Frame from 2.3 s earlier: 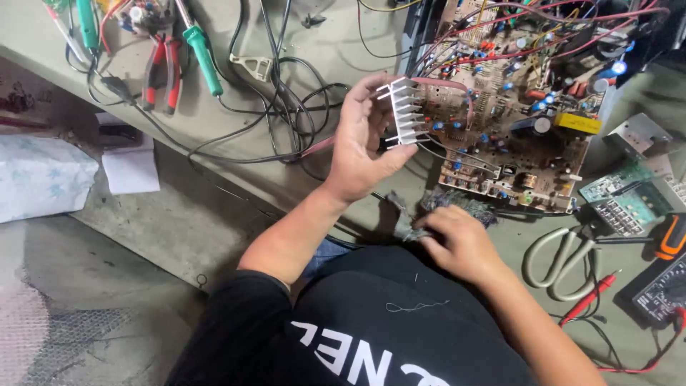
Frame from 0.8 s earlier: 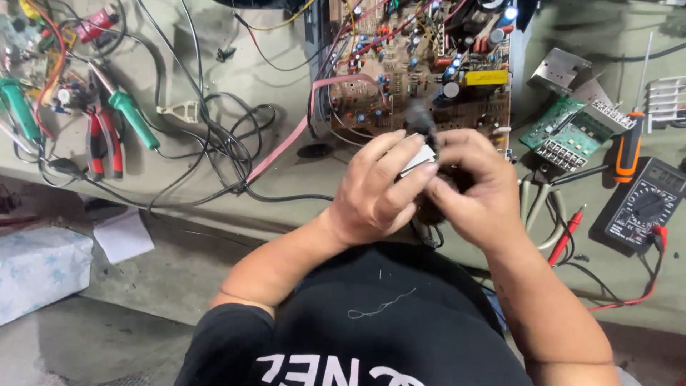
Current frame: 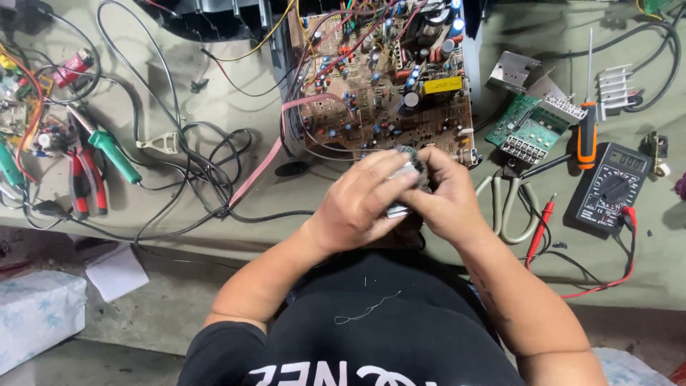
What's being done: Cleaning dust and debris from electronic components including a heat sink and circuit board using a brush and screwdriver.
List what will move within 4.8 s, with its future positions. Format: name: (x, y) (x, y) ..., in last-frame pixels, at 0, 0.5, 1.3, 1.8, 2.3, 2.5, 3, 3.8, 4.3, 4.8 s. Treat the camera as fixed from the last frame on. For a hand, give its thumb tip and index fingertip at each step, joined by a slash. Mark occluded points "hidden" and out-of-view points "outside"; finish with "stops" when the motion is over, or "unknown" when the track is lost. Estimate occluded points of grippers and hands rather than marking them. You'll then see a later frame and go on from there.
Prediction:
silver finned aluminium heat sink: (401, 191) (365, 176) (371, 183) (370, 174) (376, 180) (369, 177) (361, 176) (357, 149) (388, 169) (403, 186)
dark multicoloured knitted rag: (416, 172) (457, 151) (419, 164) (418, 183) (423, 188) (420, 187) (416, 186) (406, 174) (415, 169) (422, 166)
left hand: (411, 207)/(416, 176) (386, 210)/(361, 138) (388, 206)/(376, 133) (381, 196)/(376, 129) (380, 186)/(391, 141) (379, 186)/(366, 124) (369, 177)/(377, 145) (338, 148)/(342, 109) (397, 188)/(376, 147) (421, 212)/(399, 165)
right hand: (398, 187)/(408, 169) (464, 135)/(467, 135) (407, 162)/(421, 147) (402, 177)/(412, 165) (409, 181)/(414, 168) (407, 183)/(413, 174) (401, 189)/(404, 172) (403, 172)/(408, 159) (387, 164)/(400, 158) (401, 159)/(416, 150)

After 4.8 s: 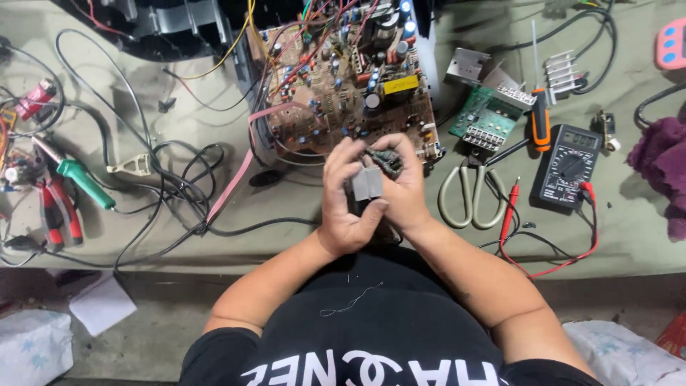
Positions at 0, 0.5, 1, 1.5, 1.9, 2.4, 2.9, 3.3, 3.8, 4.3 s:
silver finned aluminium heat sink: (367, 183) (362, 167) (329, 169) (314, 176) (321, 191) (326, 194) (332, 199) (333, 185) (341, 190) (343, 196)
dark multicoloured knitted rag: (386, 163) (418, 142) (386, 170) (380, 186) (384, 189) (389, 194) (392, 195) (387, 180) (386, 185) (394, 190)
left hand: (386, 206)/(360, 164) (354, 173)/(360, 141) (307, 157)/(328, 147) (309, 185)/(321, 151) (335, 208)/(329, 165) (341, 215)/(332, 175) (352, 219)/(339, 179) (342, 186)/(347, 169) (357, 192)/(365, 168) (365, 202)/(361, 172)
right hand: (366, 158)/(379, 148) (404, 123)/(411, 117) (366, 165)/(380, 157) (351, 181)/(374, 175) (357, 184)/(381, 178) (365, 190)/(373, 184) (365, 193)/(385, 187) (360, 181)/(381, 168) (382, 176)/(373, 159) (382, 182)/(390, 184)

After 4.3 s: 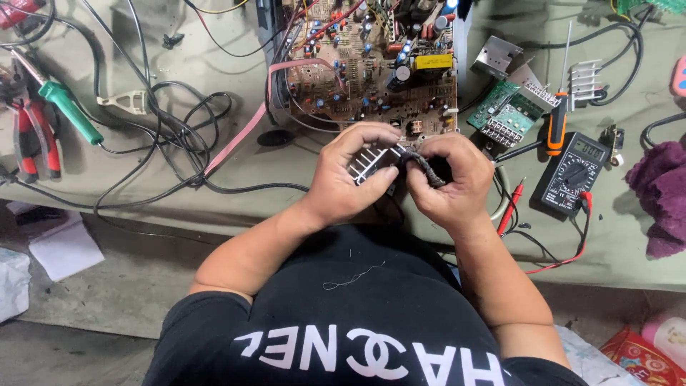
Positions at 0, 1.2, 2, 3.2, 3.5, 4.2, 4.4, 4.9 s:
silver finned aluminium heat sink: (372, 163) (376, 180) (266, 136) (296, 144) (309, 144) (324, 165) (322, 162) (304, 165)
dark multicoloured knitted rag: (422, 166) (405, 170) (321, 122) (338, 126) (345, 123) (362, 124) (361, 122) (348, 135)
orange and black screwdriver: (560, 105) (560, 105) (560, 105) (586, 114) (576, 113) (470, 196) (456, 195) (430, 199)
left hand: (395, 172)/(395, 141) (386, 169)/(391, 149) (259, 100)/(266, 99) (297, 110)/(299, 100) (313, 112)/(315, 105) (331, 131)/(335, 125) (327, 125)/(331, 120) (273, 149)/(314, 120)
right hand: (411, 157)/(421, 159) (399, 161)/(398, 153) (501, 196)/(511, 199) (601, 142)/(617, 116) (600, 150)/(596, 133) (533, 212)/(544, 212) (498, 220)/(511, 212) (449, 221)/(441, 193)

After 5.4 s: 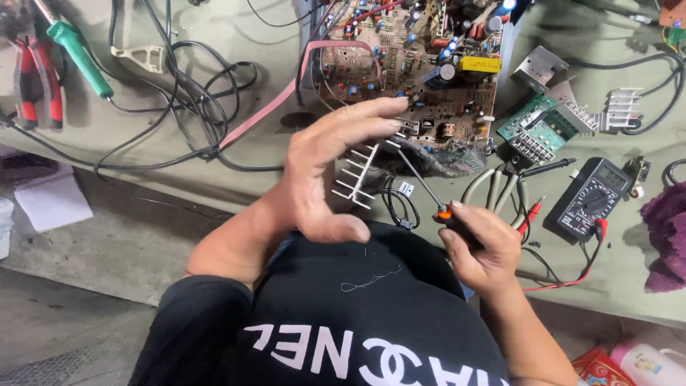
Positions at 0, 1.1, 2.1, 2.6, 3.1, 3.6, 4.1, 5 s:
silver finned aluminium heat sink: (356, 172) (343, 165) (341, 165) (346, 157) (341, 156) (336, 156) (328, 151) (331, 159)
dark multicoloured knitted rag: (437, 157) (397, 116) (389, 120) (392, 113) (387, 121) (380, 124) (379, 144) (369, 124)
orange and black screwdriver: (445, 216) (421, 220) (421, 216) (424, 216) (423, 212) (422, 212) (416, 211) (416, 208)
left hand: (368, 237)/(392, 128) (360, 186)/(361, 111) (357, 193)/(372, 106) (359, 185)/(363, 95) (347, 181)/(330, 83) (342, 184)/(322, 90) (328, 179)/(314, 85) (332, 175)/(323, 94)
right hand: (445, 231)/(454, 207) (422, 237)/(423, 211) (423, 233)/(420, 207) (421, 232)/(420, 207) (421, 230)/(418, 206) (419, 229)/(416, 204) (416, 230)/(413, 206) (417, 226)/(416, 199)

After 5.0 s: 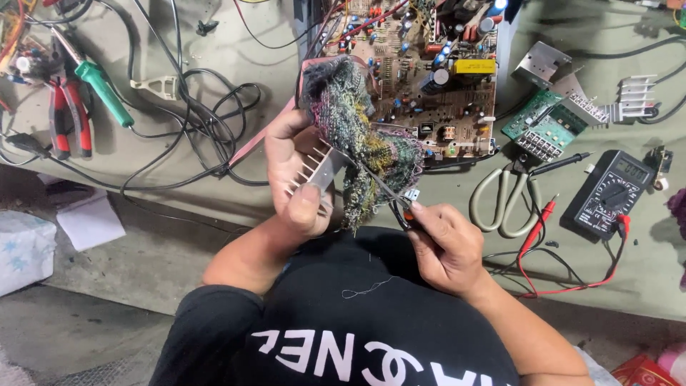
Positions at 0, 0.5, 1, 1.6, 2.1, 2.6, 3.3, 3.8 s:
silver finned aluminium heat sink: (315, 172) (353, 176) (337, 154) (356, 140) (371, 165) (313, 90) (260, 120) (349, 154)
dark multicoloured knitted rag: (359, 134) (397, 164) (505, 167) (499, 155) stops
orange and black screwdriver: (408, 213) (429, 181) (579, 173) (501, 186) (477, 190) (486, 186) (505, 121) (499, 134)
left hand: (314, 187)/(306, 111) (365, 192)/(370, 123) (317, 129)/(358, 120) (325, 138)/(333, 103) (390, 201)/(325, 149) (312, 102)/(263, 56) (245, 110)/(259, 91) (368, 164)/(373, 117)
right hand: (414, 230)/(411, 204) (403, 200)/(425, 159) (540, 187)/(568, 158) (484, 204)/(499, 169) (463, 210)/(475, 175) (468, 207)/(482, 171) (499, 143)/(524, 118) (456, 182)/(485, 152)

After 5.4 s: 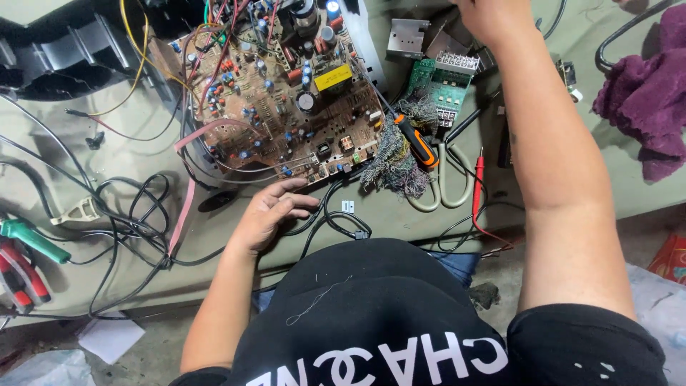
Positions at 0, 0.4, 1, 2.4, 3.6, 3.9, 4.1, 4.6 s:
dark multicoloured knitted rag: (396, 159) (396, 159) (396, 159) (396, 159) (390, 162) (381, 156) (390, 145) (399, 269)
orange and black screwdriver: (407, 131) (407, 131) (407, 131) (407, 131) (424, 123) (431, 135) (409, 141) hidden
silver finned aluminium heat sink: hidden (510, 31) (515, 24) (269, 205) (209, 202) (234, 190) (228, 193) (238, 200)
left hand: (292, 200)/(306, 179) (293, 198)/(305, 182) (293, 199)/(306, 180) (247, 192)/(288, 177) (147, 215)/(204, 173) (204, 200)/(216, 165) (204, 202)/(206, 168) (212, 207)/(228, 171)

